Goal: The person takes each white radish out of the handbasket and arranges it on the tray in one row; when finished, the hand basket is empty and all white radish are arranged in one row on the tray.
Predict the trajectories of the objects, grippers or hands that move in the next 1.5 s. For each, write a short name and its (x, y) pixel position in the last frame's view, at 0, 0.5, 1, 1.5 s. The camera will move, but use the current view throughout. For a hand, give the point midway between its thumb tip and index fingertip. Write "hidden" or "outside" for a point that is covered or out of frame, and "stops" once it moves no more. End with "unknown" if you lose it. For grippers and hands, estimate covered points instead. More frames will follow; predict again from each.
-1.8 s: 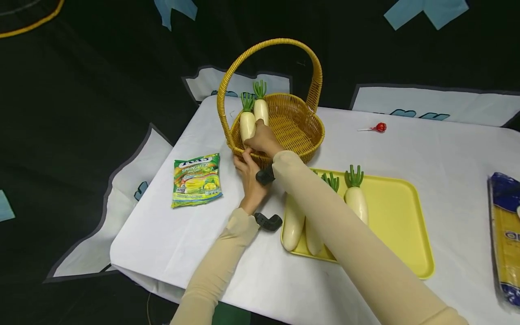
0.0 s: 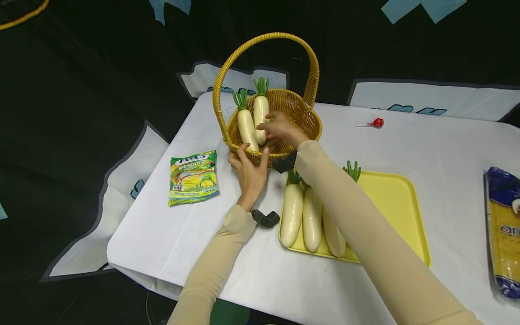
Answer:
right hand: (256, 122) (244, 113) (235, 117) (235, 120)

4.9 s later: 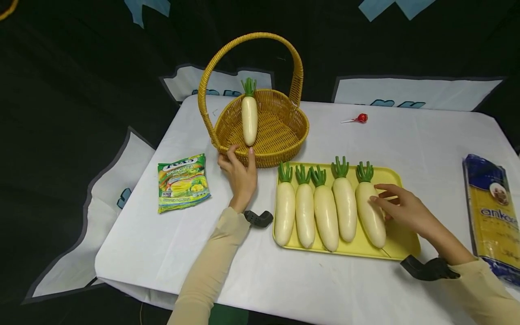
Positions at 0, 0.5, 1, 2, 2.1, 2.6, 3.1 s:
white radish with green leaves: (370, 211) (370, 212) (377, 197) stops
right hand: (365, 191) (357, 167) (301, 128) (256, 107) (254, 109) (247, 119) (247, 115)

